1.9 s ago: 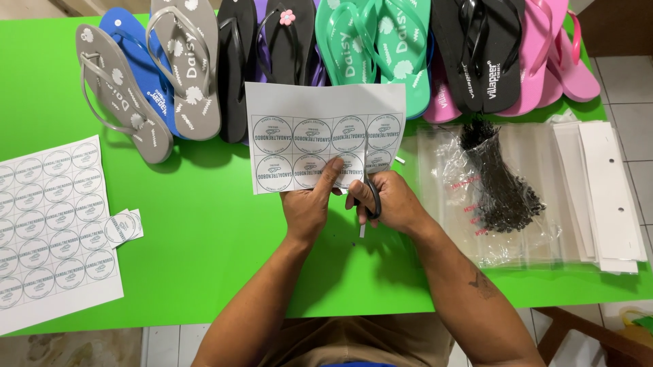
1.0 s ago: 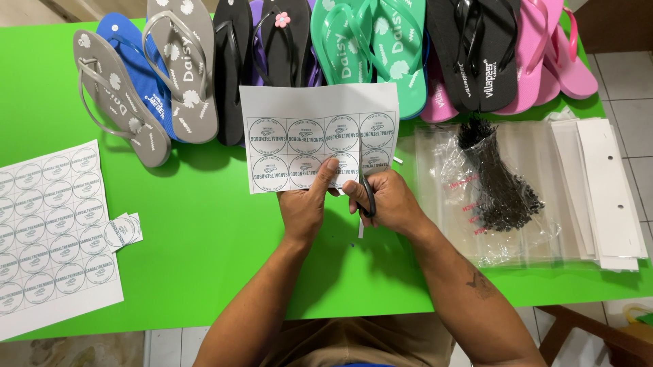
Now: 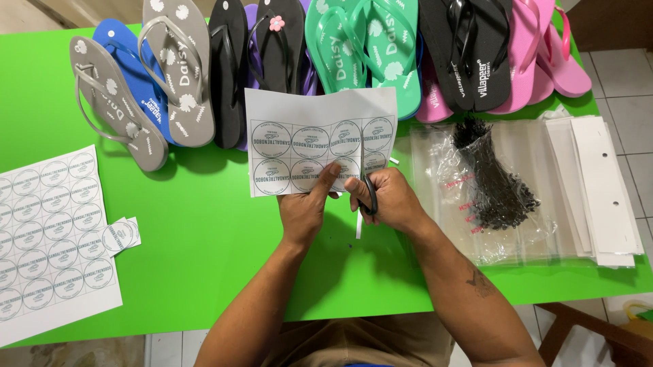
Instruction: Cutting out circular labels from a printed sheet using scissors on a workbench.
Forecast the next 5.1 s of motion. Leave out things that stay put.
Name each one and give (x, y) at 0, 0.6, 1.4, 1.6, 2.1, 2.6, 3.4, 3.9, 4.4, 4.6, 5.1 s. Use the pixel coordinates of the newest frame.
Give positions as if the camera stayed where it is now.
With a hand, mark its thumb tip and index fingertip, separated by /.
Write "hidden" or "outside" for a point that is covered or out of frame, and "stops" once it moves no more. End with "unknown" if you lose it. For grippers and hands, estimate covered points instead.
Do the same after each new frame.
black-handled scissors: (366, 182) (370, 181) (369, 180) (376, 178) (375, 177) (378, 175) (382, 173) (388, 168) (390, 165) (388, 164) (461, 137)
small printed sheet of round labels: (312, 141) (321, 142) (319, 142) (326, 144) (326, 146) (331, 146) (332, 149) (334, 152) (336, 154) (337, 154) (213, 150)
label strip with blank white margin: hidden hidden hidden hidden hidden hidden hidden hidden hidden (404, 139) (389, 139)
left hand: (339, 166)/(336, 168) (344, 167)/(339, 170) (343, 167)/(338, 171) (347, 170)/(343, 176) (348, 167)/(342, 175) (351, 171)/(345, 179) (354, 172)/(349, 181) (354, 177)/(348, 183) (360, 177)/(353, 189) (360, 176)/(353, 186) (236, 154)/(251, 157)
right hand: (343, 176)/(354, 209) (348, 173)/(358, 207) (347, 173)/(358, 207) (355, 170)/(368, 207) (352, 170)/(372, 207) (355, 168)/(375, 207) (359, 166)/(378, 205) (366, 159)/(381, 200) (369, 153)/(383, 196) (369, 153)/(379, 196) (437, 117)/(435, 123)

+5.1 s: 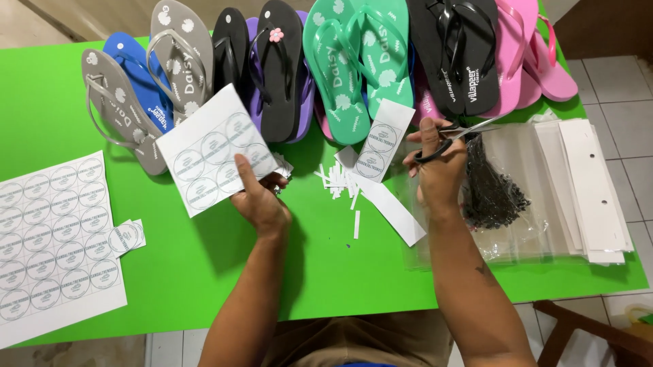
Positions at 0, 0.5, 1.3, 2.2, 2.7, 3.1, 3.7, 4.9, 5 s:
black-handled scissors: (451, 138) (419, 138) (376, 160) (348, 205) (349, 200) (350, 200) (350, 199) (345, 194) (345, 194)
small printed sheet of round labels: (216, 151) (175, 222) stops
label strip with blank white margin: (384, 141) (384, 138) (313, 164) (296, 147) (323, 159) (324, 159) (324, 160) (315, 155) (315, 155)
left hand: (237, 155)/(252, 159) (213, 174)/(248, 152) (329, 166)/(326, 168) (302, 158)/(297, 150) (326, 168)/(323, 163) (328, 169)/(324, 163) (328, 169)/(324, 163) (323, 163)/(320, 161) (322, 163)/(319, 161)
right hand: (428, 119)/(426, 126) (393, 137)/(420, 133) (348, 177)/(366, 155) (332, 212)/(345, 232) (323, 197)/(344, 237) (325, 201)/(342, 217) stops

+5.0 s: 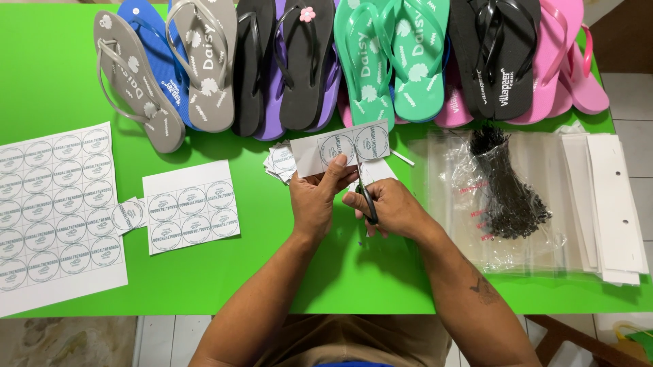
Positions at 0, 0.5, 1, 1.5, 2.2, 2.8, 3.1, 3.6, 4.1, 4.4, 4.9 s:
black-handled scissors: (365, 191) (365, 189) (366, 189) (366, 189) (369, 187) (371, 186) (370, 186) (363, 193) (426, 157) (409, 166) (424, 148)
label strip with blank white margin: (340, 148) (340, 147) (343, 151) (341, 150) (345, 154) (347, 156) (344, 158) (332, 162) (318, 147) (361, 172) (398, 152)
single square paper label with round logo: hidden hidden hidden hidden hidden hidden hidden (374, 159) (362, 209) (362, 209) (357, 200)
left hand: (346, 157)/(341, 154) (345, 154)/(342, 151) (351, 158)/(347, 155) (349, 157)/(347, 153) (354, 159)/(349, 152) (354, 164)/(348, 155) (358, 166)/(351, 157) (356, 162)/(350, 156) (341, 162)/(339, 169) (372, 195)/(364, 198) (359, 219)/(338, 199)
right hand: (342, 195)/(359, 219) (342, 197)/(361, 219) (343, 193)/(359, 217) (343, 192)/(360, 216) (344, 188)/(360, 213) (348, 185)/(362, 211) (345, 186)/(362, 212) (341, 200)/(360, 219) (397, 157)/(385, 168) (373, 172)/(390, 149) (386, 149)/(416, 138)

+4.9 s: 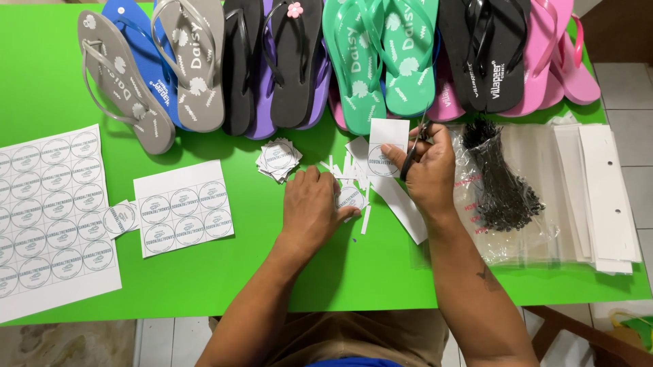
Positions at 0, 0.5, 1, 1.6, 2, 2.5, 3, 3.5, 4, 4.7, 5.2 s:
black-handled scissors: (416, 143) (393, 154) (413, 151) (411, 150) (391, 158) (377, 171) (359, 197) (360, 196) (360, 196) stops
label strip with blank white margin: (388, 148) (371, 163) (365, 166) stops
single square paper label with round logo: (350, 198) (346, 198) (340, 171) (361, 175) (347, 162) (328, 150) stops
left hand: (354, 216)/(331, 197) (348, 214)/(336, 190) (352, 175)/(339, 176) (366, 175)/(358, 173) (359, 167)/(350, 167) (337, 151)/(331, 157) (336, 154)/(327, 163) (336, 156)/(328, 165) (338, 156)/(330, 165) (335, 154)/(326, 163) (334, 153)/(326, 162)
right hand: (379, 146)/(408, 133) (369, 161)/(396, 141) (384, 140)/(417, 131) (373, 152)/(401, 137) (357, 163)/(382, 150) (350, 174)/(354, 172) (336, 198)/(350, 216) (336, 199)/(349, 218) (337, 197)/(350, 217) (335, 197)/(354, 221) (334, 198)/(355, 221)

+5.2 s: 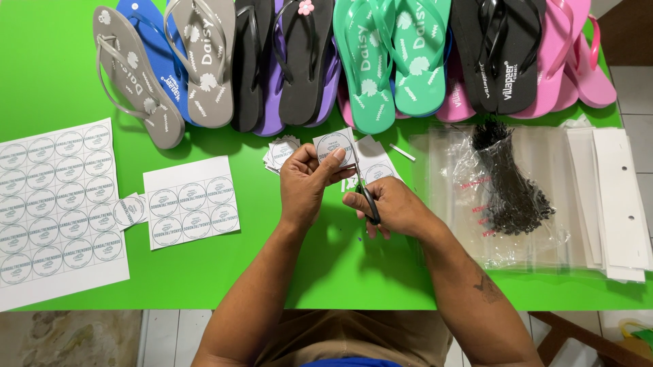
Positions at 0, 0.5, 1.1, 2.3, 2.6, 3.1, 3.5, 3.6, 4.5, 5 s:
black-handled scissors: (364, 190) (361, 192) (361, 191) (363, 188) (364, 187) (365, 186) (365, 182) (372, 176) (429, 151) (425, 148)
single square paper label with round logo: (335, 149) (331, 153) (333, 156) (336, 157) (339, 160) (340, 160) (320, 152) (291, 141) (284, 156) (284, 156)
left hand: (341, 151)/(333, 160) (337, 148)/(332, 154) (341, 148)/(335, 155) (345, 152)/(339, 156) (347, 155)/(341, 160) (348, 154)/(341, 160) (330, 144)/(324, 150) (297, 134)/(296, 140) (370, 187)/(365, 175) (374, 188)/(368, 182)
right hand: (340, 195)/(361, 219) (335, 199)/(359, 217) (337, 198)/(360, 219) (339, 197)/(362, 218) (342, 194)/(361, 215) (341, 195)/(361, 215) (343, 186)/(361, 209) (349, 178)/(363, 203) (400, 148)/(418, 145) (396, 153)/(417, 147)

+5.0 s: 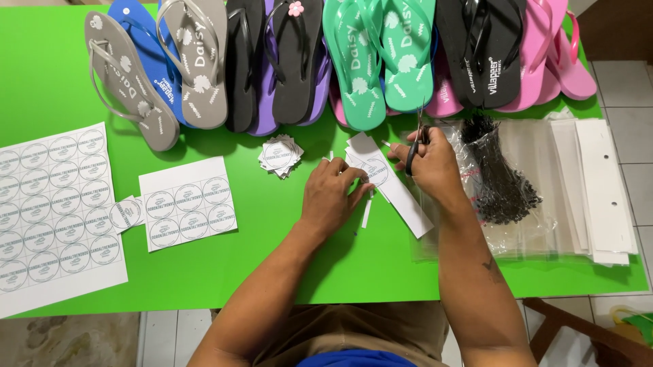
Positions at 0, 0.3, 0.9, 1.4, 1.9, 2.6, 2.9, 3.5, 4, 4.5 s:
black-handled scissors: (416, 143) (415, 143) (425, 137) (410, 142) (421, 137) (408, 147) (395, 154) (359, 191) (362, 187) (362, 185)
label strip with blank white margin: (370, 160) (370, 160) (370, 160) (374, 161) (378, 143) (358, 143) (349, 140) (338, 135) (346, 140) (347, 140)
left hand: (368, 183)/(362, 177) (367, 183)/(363, 177) (367, 184)/(364, 177) (367, 184)/(364, 177) (367, 165)/(346, 144) (348, 147)/(345, 149) (345, 146)/(341, 149) (334, 144)/(332, 155) (341, 149)/(337, 160) (342, 150)/(339, 159)
right hand: (389, 148)/(409, 142) (388, 147)/(404, 141) (392, 132)/(416, 126) (382, 147)/(407, 129) (386, 140)/(414, 123) (375, 149)/(399, 133) (360, 158)/(382, 142) (336, 194)/(354, 211) (340, 187)/(353, 213) (339, 185)/(352, 214)

